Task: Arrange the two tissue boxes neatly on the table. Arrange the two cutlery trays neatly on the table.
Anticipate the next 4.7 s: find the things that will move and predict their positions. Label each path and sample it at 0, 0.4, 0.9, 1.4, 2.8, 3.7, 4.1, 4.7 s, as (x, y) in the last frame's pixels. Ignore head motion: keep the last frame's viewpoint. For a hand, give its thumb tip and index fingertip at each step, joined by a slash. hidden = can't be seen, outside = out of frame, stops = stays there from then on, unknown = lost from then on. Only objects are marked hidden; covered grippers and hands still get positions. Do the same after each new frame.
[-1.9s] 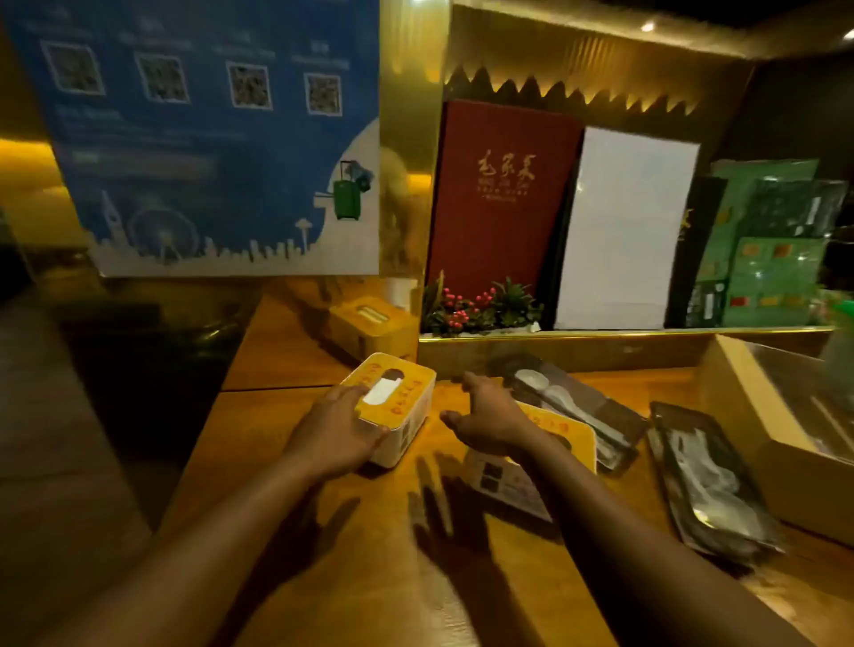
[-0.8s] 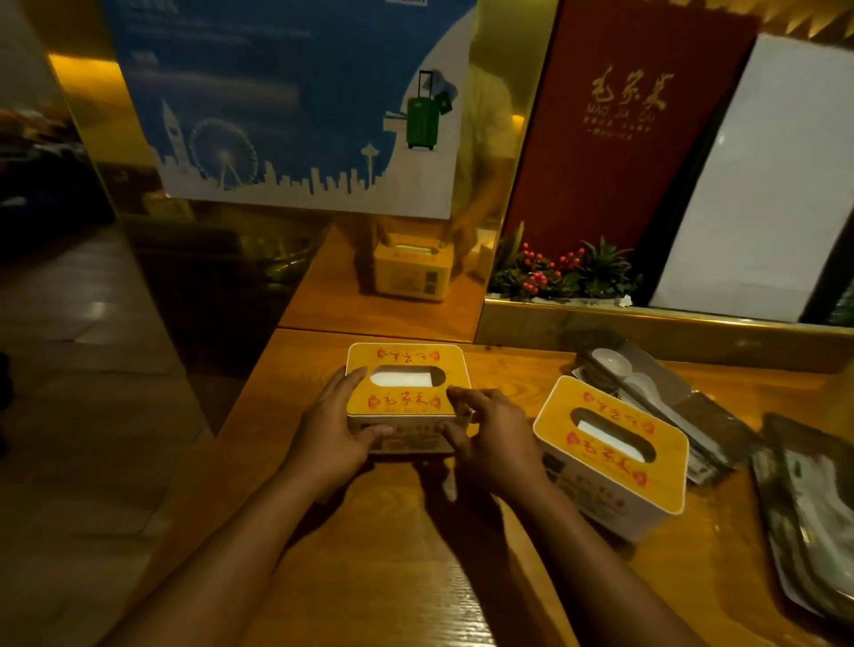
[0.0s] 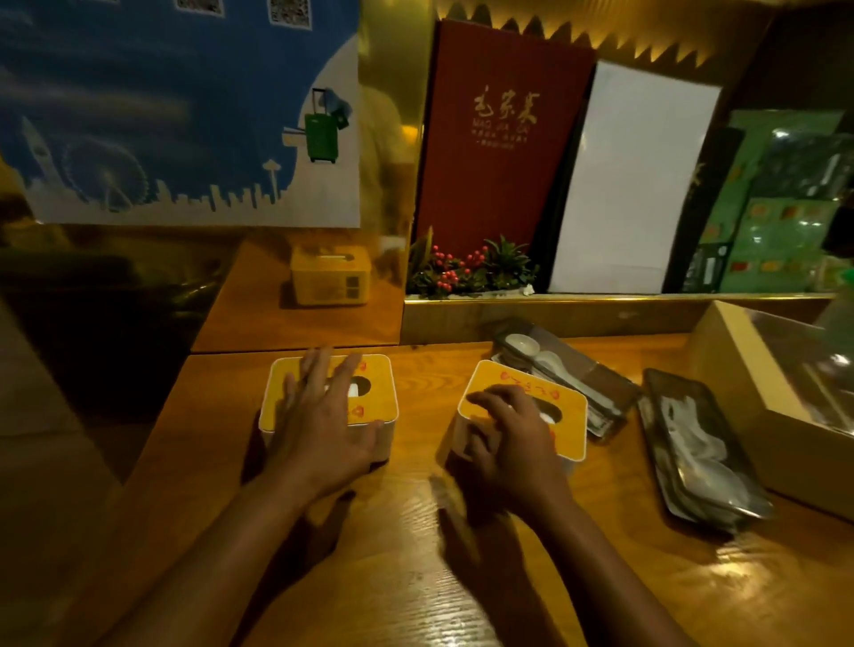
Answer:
yellow-topped tissue box: (527, 416) (521, 422) (472, 404) (473, 403) (457, 400) stops
gray tray with spoons and small cup: (563, 378) (563, 378) (563, 378) (563, 378) (568, 416) stops
gray tray with spoons and ladle: (698, 451) (698, 451) (698, 451) (698, 451) (691, 448) (650, 406) (648, 406) (662, 416)
wooden cutlery box with clear lid: (781, 400) (781, 400) (781, 400) (781, 400) (781, 400) (781, 400) (781, 400) outside
left hand: (383, 419)/(357, 348) (492, 458)/(487, 394) (453, 451)/(444, 412) (488, 437)/(466, 395) (694, 516)/(684, 460) (735, 489)/(707, 427) (727, 495)/(699, 430) outside/(799, 440)
right hand: (469, 432)/(468, 391) (546, 464)/(564, 432) (519, 433)/(518, 401) (559, 413)/(554, 361) (733, 509)/(739, 461) (702, 472)/(683, 412) (695, 465)/(677, 412) outside

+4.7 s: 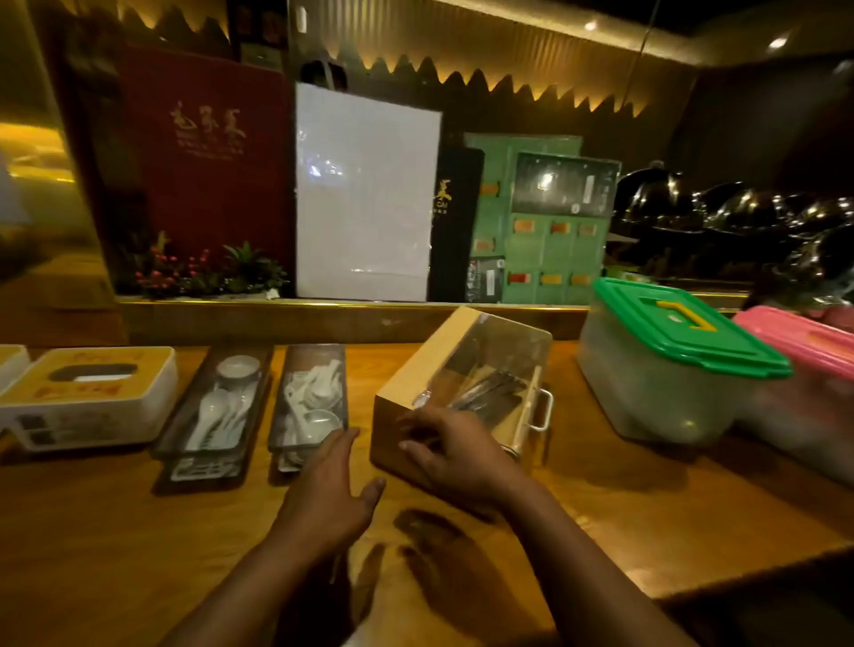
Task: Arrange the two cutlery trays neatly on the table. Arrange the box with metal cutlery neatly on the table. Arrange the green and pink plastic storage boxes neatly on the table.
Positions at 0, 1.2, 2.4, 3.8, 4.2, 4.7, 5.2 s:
wooden cutlery box with clear lid: (467, 398) (473, 390) (470, 372) (579, 379) stops
green-lidded storage box: (674, 360) (674, 360) (674, 360) (662, 367) (647, 369) (613, 365) (613, 365)
pink-lidded storage box: (798, 380) (798, 380) (798, 380) (798, 380) (798, 380) (778, 392) (764, 387)
left hand: (390, 472)/(360, 417) (502, 433)/(423, 371) (422, 394)/(386, 345) (750, 391)/(681, 364) (727, 394)/(685, 353) outside outside
right hand: (401, 442)/(394, 417) (526, 338)/(523, 332) (548, 383)/(560, 354) (762, 398)/(731, 350) (792, 400)/(780, 350) outside outside

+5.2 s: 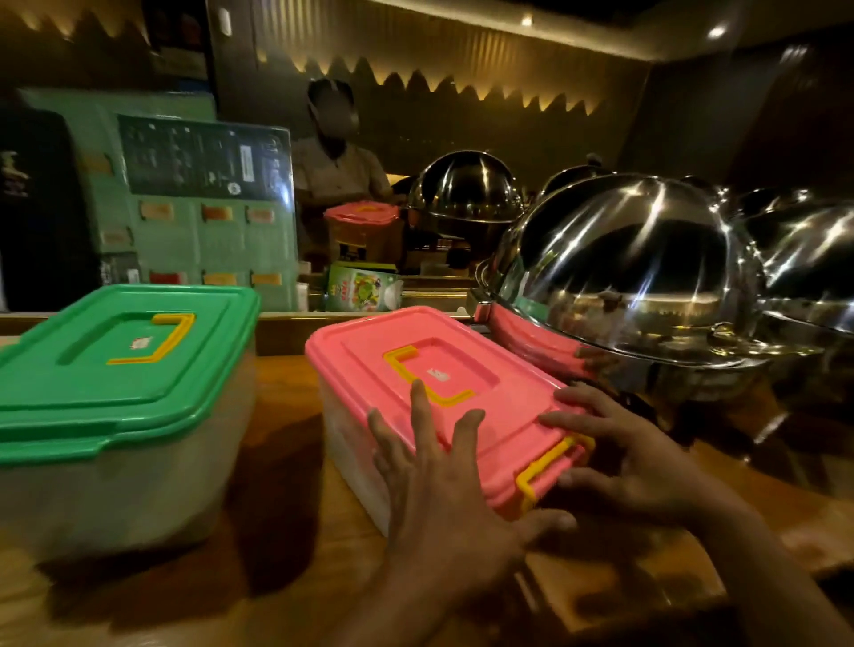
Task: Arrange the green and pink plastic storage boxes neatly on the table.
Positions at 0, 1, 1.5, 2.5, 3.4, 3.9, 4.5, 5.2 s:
green-lidded storage box: (117, 407) (117, 407) (117, 407) (117, 407) (138, 401) (158, 396) (240, 366) (250, 356)
pink-lidded storage box: (440, 420) (401, 373) (402, 362) (403, 355) (406, 346) stops
left hand: (571, 520)/(477, 401) (400, 404)/(360, 316) (394, 387)/(359, 308) (397, 381)/(357, 312) outside outside/(2, 376) (134, 386)/(139, 339) (155, 376)/(150, 336)
right hand: (557, 478)/(540, 416) (424, 393)/(459, 364) (418, 373)/(452, 348) (422, 375)/(457, 349) (87, 433)/(166, 373) (89, 447)/(161, 398) (214, 390)/(283, 351) (235, 383)/(301, 351)

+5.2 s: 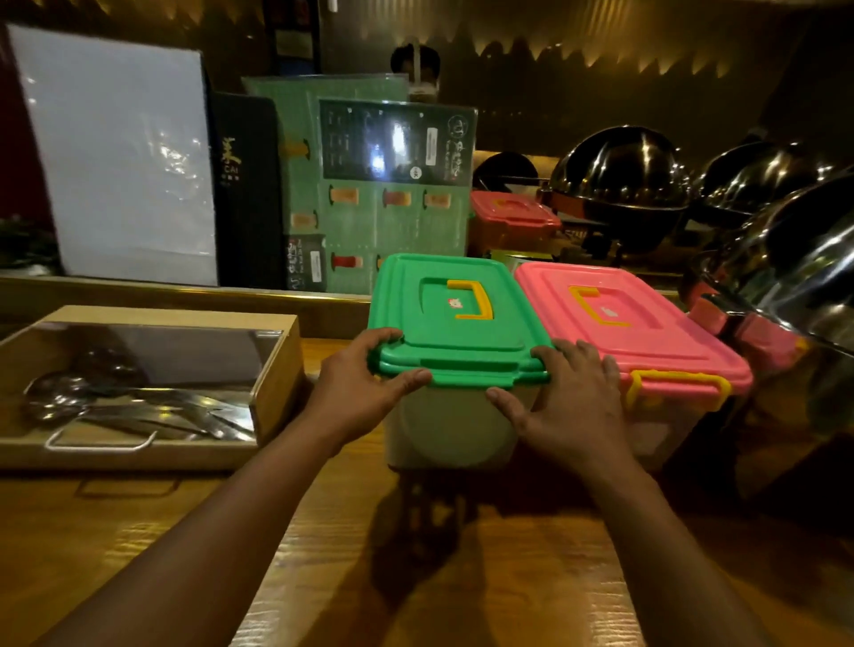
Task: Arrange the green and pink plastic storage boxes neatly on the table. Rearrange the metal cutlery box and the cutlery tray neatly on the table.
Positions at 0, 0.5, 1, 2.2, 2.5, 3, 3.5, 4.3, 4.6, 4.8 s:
gray tray with spoons and ladle: outside outside outside outside outside outside outside outside outside (11, 398)
wooden cutlery box with clear lid: (149, 390) (149, 390) (161, 390) (263, 382) (281, 383) (284, 385) (289, 380) (310, 382) stops
green-lidded storage box: (456, 350) (480, 352) stops
left hand: (425, 374)/(401, 329) (224, 381)/(215, 327) outside (139, 395)/(124, 329) (159, 396)/(142, 331) (159, 396)/(139, 333) (152, 394)/(132, 326) outside outside outside
right hand: (495, 387)/(537, 354) (331, 382)/(343, 357) (217, 417)/(243, 383) (325, 412)/(353, 384) (356, 420)/(372, 384) (359, 413)/(378, 382) (337, 413)/(371, 385) outside outside outside

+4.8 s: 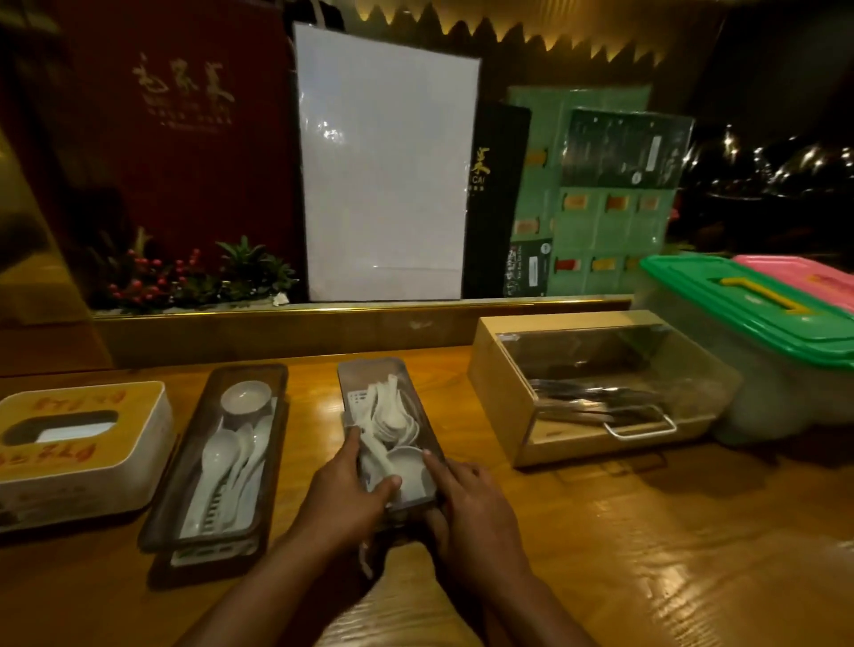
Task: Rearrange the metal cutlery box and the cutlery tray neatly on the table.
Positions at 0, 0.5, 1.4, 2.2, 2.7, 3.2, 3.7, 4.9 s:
gray tray with spoons and small cup: (220, 460) (220, 460) (220, 460) (220, 460) (236, 454) (337, 443) (390, 426) (386, 411)
gray tray with spoons and ladle: (388, 438) (455, 417) (464, 415) stops
left hand: (400, 475)/(356, 416) (463, 453)/(426, 395) (479, 452)/(447, 397) (421, 450)/(389, 401) (191, 488)/(182, 438) (318, 481)/(300, 418) (385, 464)/(370, 405) (253, 452)/(254, 410)
right hand: (423, 510)/(425, 448) (486, 490)/(494, 441) (495, 492)/(505, 448) (438, 496)/(439, 456) (184, 578)/(219, 480) (327, 528)/(348, 475) (396, 498)/(409, 441) (311, 498)/(337, 439)

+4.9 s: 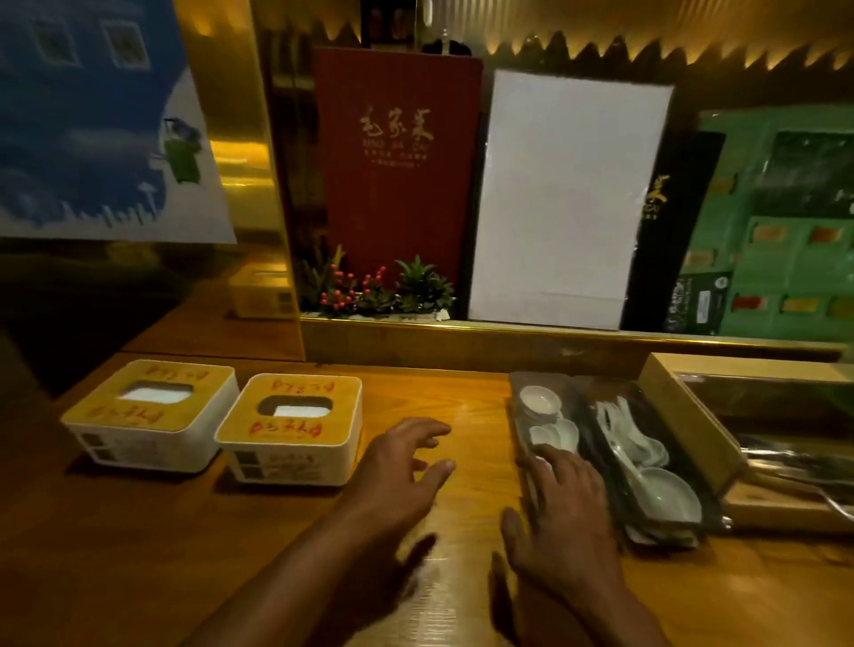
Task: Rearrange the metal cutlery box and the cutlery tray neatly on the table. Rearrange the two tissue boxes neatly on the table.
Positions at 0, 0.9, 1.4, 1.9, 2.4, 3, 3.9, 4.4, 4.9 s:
yellow-topped tissue box: (152, 412) (152, 412) (152, 412) (152, 412) (152, 412) (127, 403) (343, 385) (350, 382) (351, 383)
yellow-topped tissue box: (292, 427) (391, 414) (460, 401) (464, 398) stops
left hand: (455, 457)/(455, 418) (350, 436)/(352, 389) (428, 416)/(428, 371) (431, 412)/(431, 367) (355, 400)/(353, 353) (100, 410)/(98, 358) (303, 422)/(301, 376) (315, 421)/(305, 375) (317, 425)/(305, 376)
right hand: (501, 512)/(517, 458) (409, 430)/(425, 399) (489, 413)/(505, 385) (490, 414)/(508, 385) (420, 410)/(428, 380) (133, 452)/(183, 407) (374, 424)/(397, 383) (377, 411)/(403, 372) (378, 422)/(404, 384)

